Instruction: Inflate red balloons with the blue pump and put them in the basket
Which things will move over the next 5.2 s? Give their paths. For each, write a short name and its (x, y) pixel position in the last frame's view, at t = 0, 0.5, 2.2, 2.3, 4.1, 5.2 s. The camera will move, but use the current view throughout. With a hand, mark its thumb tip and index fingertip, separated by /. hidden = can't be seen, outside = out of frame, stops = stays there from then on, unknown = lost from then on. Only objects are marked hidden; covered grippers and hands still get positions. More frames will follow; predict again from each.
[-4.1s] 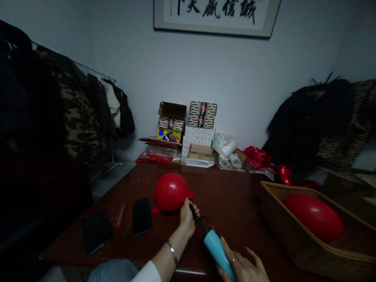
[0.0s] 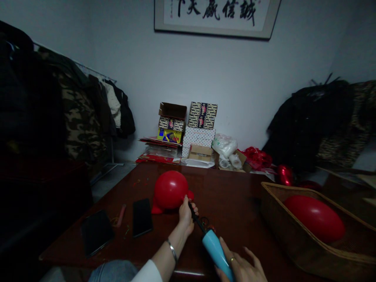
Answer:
blue hand pump: (215, 249) (208, 236) hidden (218, 249) hidden hidden
right hand: (222, 267)/(218, 239) (214, 248)/(213, 226) unknown

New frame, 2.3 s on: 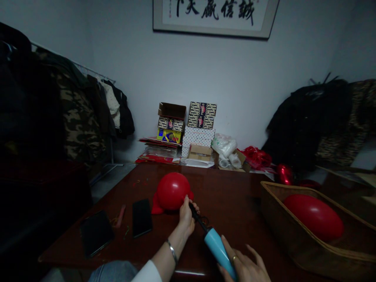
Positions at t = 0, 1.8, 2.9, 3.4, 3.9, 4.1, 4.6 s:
blue hand pump: (217, 248) hidden hidden hidden (216, 249) (209, 239) (209, 240)

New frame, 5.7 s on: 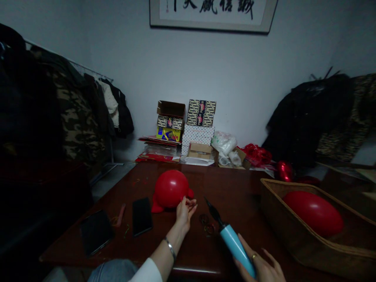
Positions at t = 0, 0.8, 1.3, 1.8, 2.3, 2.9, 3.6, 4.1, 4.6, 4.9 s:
red balloon: (172, 189) (176, 189) (176, 190) (189, 184) (217, 196) (201, 197) (197, 202) (191, 193) (189, 211) (191, 212)
blue hand pump: (234, 244) (243, 216) (244, 218) (247, 221) stops
left hand: (187, 197)/(188, 203) (189, 198)/(191, 206) (189, 197)/(190, 204) (200, 200)/(197, 210) (197, 201)/(192, 208) (197, 196)/(201, 187) (195, 194)/(197, 187) (188, 190)/(190, 181) (194, 196)/(199, 190) (194, 198)/(198, 194)
right hand: (240, 263)/(238, 237) (245, 224)/(247, 214) (230, 212)/(235, 196) (202, 207)/(199, 184) (201, 207)/(197, 189) (201, 200)/(206, 183) (195, 206)/(197, 185) (197, 205)/(201, 184) (189, 214)/(197, 183) (201, 215)/(203, 189)

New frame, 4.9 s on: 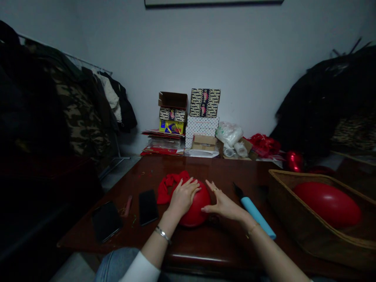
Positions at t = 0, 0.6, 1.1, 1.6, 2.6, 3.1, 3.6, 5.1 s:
small rubber band: hidden hidden hidden (213, 217) (203, 192) (206, 196) hidden hidden
left hand: (197, 190)/(201, 186) (199, 191)/(203, 188) (199, 191)/(204, 189) (198, 191)/(203, 188) (201, 195)/(206, 190) (201, 194)/(207, 192) (204, 197)/(210, 195) (202, 195)/(208, 191)
right hand: (204, 207)/(207, 181) (218, 226)/(213, 218) (213, 223)/(208, 224) (219, 216)/(215, 216) (206, 193)/(205, 190) (208, 196)/(205, 200) (210, 189)/(207, 180) (207, 189)/(208, 178)

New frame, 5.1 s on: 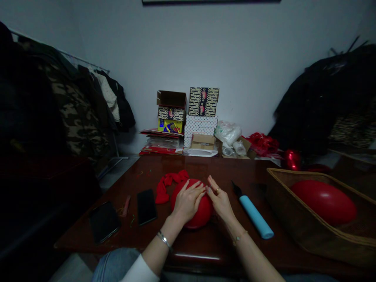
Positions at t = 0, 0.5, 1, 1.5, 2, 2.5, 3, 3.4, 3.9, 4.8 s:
red balloon: (194, 205) (194, 207) (195, 207) (199, 202) (200, 205) (204, 210) (206, 214) (207, 217) (203, 231) (200, 219)
left hand: (201, 195)/(207, 191) (199, 189)/(203, 176) (196, 187)/(201, 180) (197, 194)/(202, 191) (195, 194)/(203, 192) (198, 198)/(207, 194) (196, 196)/(201, 198) (195, 208)/(195, 211) (196, 205)/(199, 213) (200, 198)/(201, 197)
right hand: (206, 188)/(207, 178) (195, 194)/(195, 184) (198, 192)/(194, 191) (201, 195)/(195, 198) (200, 195)/(196, 199) (204, 198)/(198, 201) (203, 200)/(199, 201) (205, 201)/(202, 203) (205, 196)/(202, 195) (206, 204)/(200, 194)

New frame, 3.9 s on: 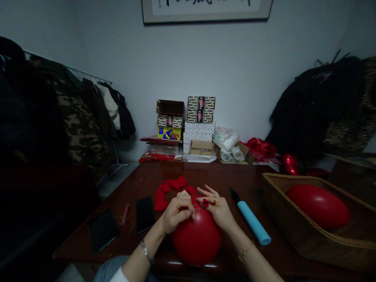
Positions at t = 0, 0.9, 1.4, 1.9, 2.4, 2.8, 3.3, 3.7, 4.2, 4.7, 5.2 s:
red balloon: (197, 235) (195, 224) (199, 227) (200, 230) (199, 229) (196, 229) (197, 227) (196, 229) (195, 230) (193, 228) (193, 225)
small rubber band: (196, 206) hidden hidden (197, 206) (196, 197) hidden hidden hidden hidden hidden hidden
left hand: (191, 210)/(194, 217) (195, 204)/(197, 203) (197, 208)/(208, 200) (189, 201)/(196, 205) (192, 202)/(194, 198) (193, 199)/(193, 200) (190, 204)/(191, 200) (189, 206)/(193, 201) (186, 205)/(189, 204) (186, 201)/(189, 195) (189, 201)/(194, 195)
right hand: (200, 202)/(197, 201) (201, 209)/(195, 199) (199, 204)/(194, 199) (202, 210)/(204, 216) (201, 197)/(200, 186) (192, 207)/(191, 201) (196, 203)/(195, 205) (195, 205)/(193, 207) (194, 206)/(194, 208) (196, 202)/(193, 201) (193, 206)/(190, 205)

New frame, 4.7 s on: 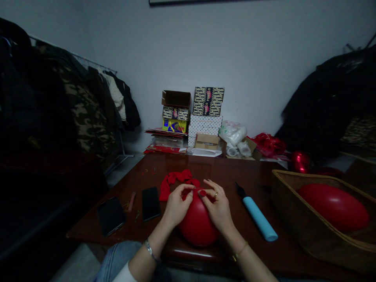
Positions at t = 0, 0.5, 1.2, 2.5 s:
right hand: (203, 195)/(200, 194) (199, 199)/(197, 198) (200, 199)/(200, 197) (201, 205)/(202, 190)

